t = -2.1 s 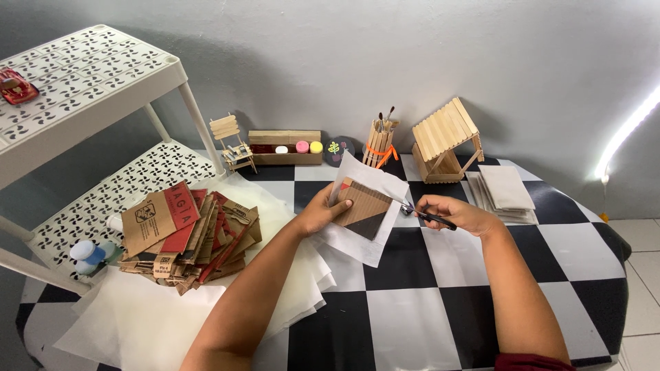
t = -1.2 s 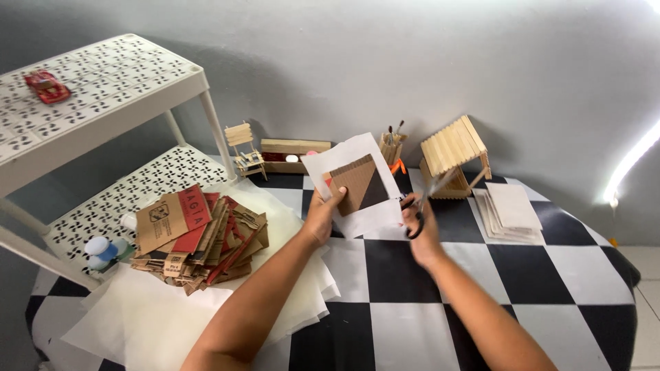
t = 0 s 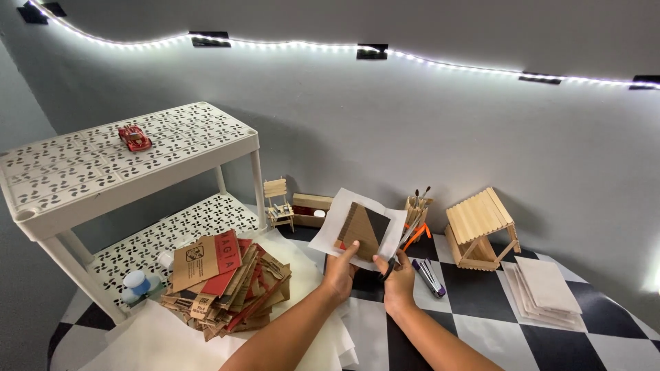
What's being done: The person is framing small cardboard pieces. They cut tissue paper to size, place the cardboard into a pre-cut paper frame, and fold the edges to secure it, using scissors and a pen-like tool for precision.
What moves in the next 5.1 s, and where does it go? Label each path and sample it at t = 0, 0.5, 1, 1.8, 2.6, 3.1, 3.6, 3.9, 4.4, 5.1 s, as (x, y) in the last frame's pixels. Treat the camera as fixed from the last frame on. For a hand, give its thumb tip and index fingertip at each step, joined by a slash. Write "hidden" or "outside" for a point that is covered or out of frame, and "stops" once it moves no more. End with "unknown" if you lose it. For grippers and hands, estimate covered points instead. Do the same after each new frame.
cardboard square with white tissue paper wrap: (362, 229) (373, 230) (367, 230) (326, 201) (316, 189) (332, 195) (320, 198) (314, 202) (317, 203) (311, 202)
black-handled scissors: (398, 251) (398, 248) (394, 251) (364, 260) (357, 263) (356, 263) (367, 256) (369, 254) (368, 255) (366, 260)
left hand: (357, 242)/(347, 229) (353, 232)/(337, 220) (357, 236)/(350, 222) (321, 219)/(303, 216) (311, 205)/(294, 202) (323, 214)/(305, 211) (313, 213)/(294, 211) (303, 217)/(286, 212) (305, 215)/(288, 211) (300, 218)/(287, 210)
right hand: (375, 256)/(384, 250) (384, 250)/(396, 239) (379, 251)/(392, 239) (352, 274)/(356, 262) (353, 280)/(354, 271) (350, 284)/(353, 276) (357, 271)/(360, 262) (358, 267)/(362, 262) (357, 268)/(361, 265) (366, 282)/(376, 268)

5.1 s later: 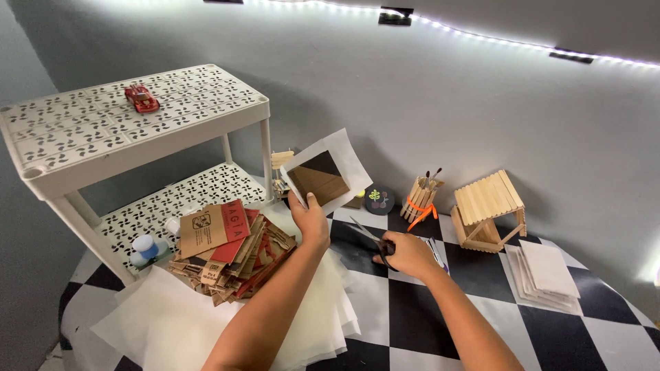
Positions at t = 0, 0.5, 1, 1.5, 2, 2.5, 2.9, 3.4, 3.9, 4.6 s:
cardboard square with white tissue paper wrap: (320, 177) (344, 184) (360, 200) (368, 208) (369, 210) (383, 221) (384, 223) (384, 226) (389, 231) (384, 240)
black-handled scissors: (373, 239) (447, 241) (454, 256) (447, 248) (451, 250) (456, 253) stops
left hand: (308, 193)/(294, 184) (330, 193)/(315, 183) (343, 205)/(333, 192) (349, 210)/(348, 198) (350, 212)/(349, 199) (363, 220)/(364, 209) (370, 224)/(368, 212) (372, 225)/(369, 211) (376, 225)/(371, 220) (370, 243)/(374, 232)
right hand: (372, 261)/(382, 246) (457, 258)/(454, 253) (458, 257)/(457, 260) (459, 258)/(450, 260) (433, 233)/(435, 234) (408, 237)/(406, 233) (398, 241)/(399, 240) (404, 240)/(401, 238) (405, 247)/(408, 235) (399, 257)/(397, 245)

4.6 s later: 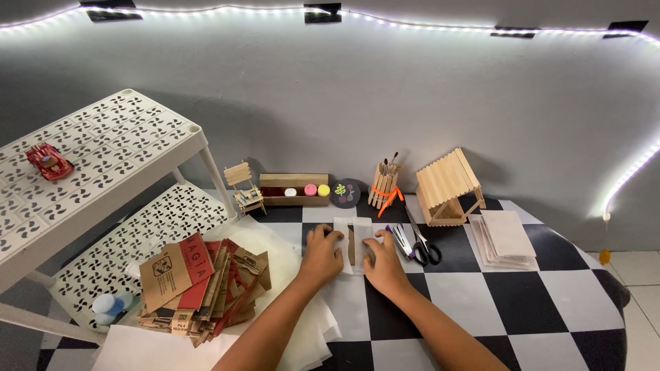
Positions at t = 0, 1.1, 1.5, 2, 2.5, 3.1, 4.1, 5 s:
left hand: (337, 251)/(340, 238) (342, 257)/(340, 255) (338, 266)/(338, 266) (337, 258)/(340, 258) (341, 265)/(337, 264) (345, 258)/(346, 256) (346, 253)/(342, 257) (345, 252)/(346, 249)
right hand: (368, 258)/(365, 244) (364, 259)/(363, 253) (371, 282)/(370, 264) (366, 266)/(369, 256) (368, 262)/(368, 260) (365, 264)/(366, 259) (364, 256)/(364, 256) (360, 255)/(360, 258)

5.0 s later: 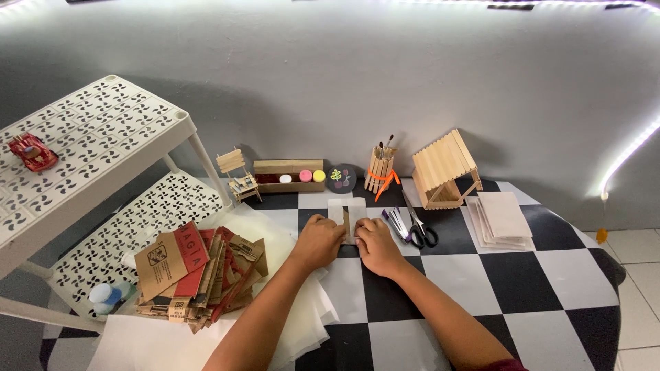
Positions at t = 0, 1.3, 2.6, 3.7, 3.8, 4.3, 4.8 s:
cardboard square with white tissue paper wrap: (346, 223) (353, 214) (343, 198) (328, 198) (331, 200) (337, 204) (343, 204)
small purple and white stapler: (396, 225) (396, 225) (398, 219) (367, 244) (368, 243) (369, 237) (372, 236)
left hand: (342, 237)/(343, 234) (347, 241)/(332, 216) (344, 221)/(335, 214) (342, 222)/(334, 216) (344, 225)/(336, 217) (361, 228)/(339, 213) (362, 233)/(346, 212)
right hand: (357, 240)/(358, 242) (372, 228)/(385, 216) (391, 213)/(395, 210) (354, 240)/(356, 228) (353, 238)/(357, 230) (354, 232)/(357, 236) (359, 234)/(357, 239)

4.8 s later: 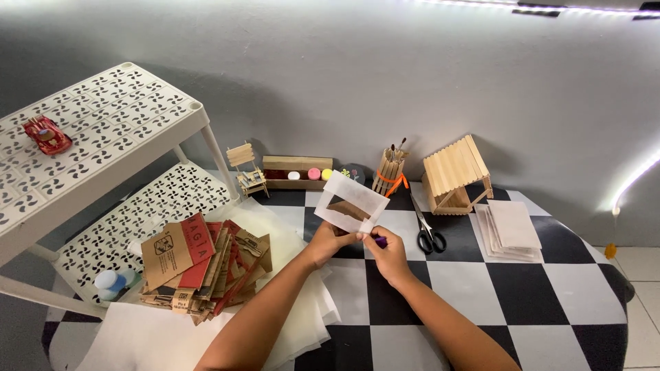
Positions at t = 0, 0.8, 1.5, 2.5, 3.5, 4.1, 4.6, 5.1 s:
left hand: (368, 236)/(353, 213) (364, 236)/(358, 224) (365, 234)/(358, 219) (365, 237)/(356, 210) (336, 210)/(341, 210) (367, 241)/(359, 216) (359, 226)/(354, 218) (358, 226)/(352, 216)
right hand: (365, 236)/(362, 241) (367, 231)/(368, 238) (358, 241)/(360, 224) (359, 243)/(362, 251) (360, 240)/(362, 229) (364, 237)/(365, 239) (364, 237)/(367, 231) (371, 230)/(373, 238)

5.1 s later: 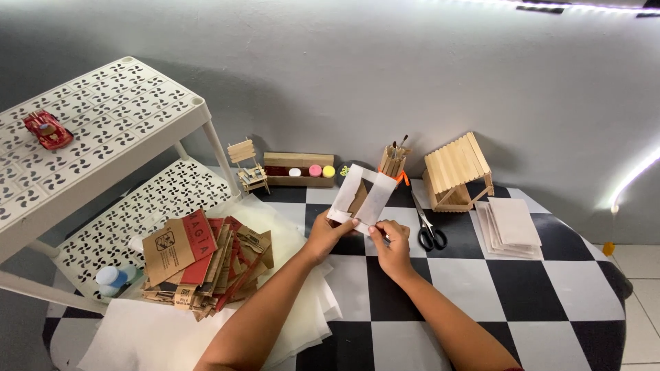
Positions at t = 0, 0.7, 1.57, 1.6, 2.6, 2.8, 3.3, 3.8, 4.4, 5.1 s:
cardboard square with white tissue paper wrap: (361, 198) (338, 195) (351, 202) (351, 202) (336, 184) (343, 191) (348, 197) (344, 195) (352, 225) (362, 215)
small purple and white stapler: (384, 234) (379, 227) (380, 233) (380, 233) (401, 222) (406, 226) stops
left hand: (359, 223)/(352, 213) (357, 217)/(345, 215) (366, 229)/(356, 223) (366, 228)/(356, 222) (345, 210)/(327, 193) (342, 215)/(320, 184) (341, 222)/(327, 192) (329, 205)/(314, 191) (338, 204)/(337, 190) (340, 236)/(348, 224)
right hand: (371, 227)/(373, 235) (369, 227)/(375, 225) (369, 228)/(369, 224) (369, 228)/(369, 224) (395, 221)/(407, 203) (390, 220)/(394, 201) (381, 225)/(390, 205) (373, 229)/(375, 215) (379, 233)/(370, 227) (378, 236)/(373, 228)

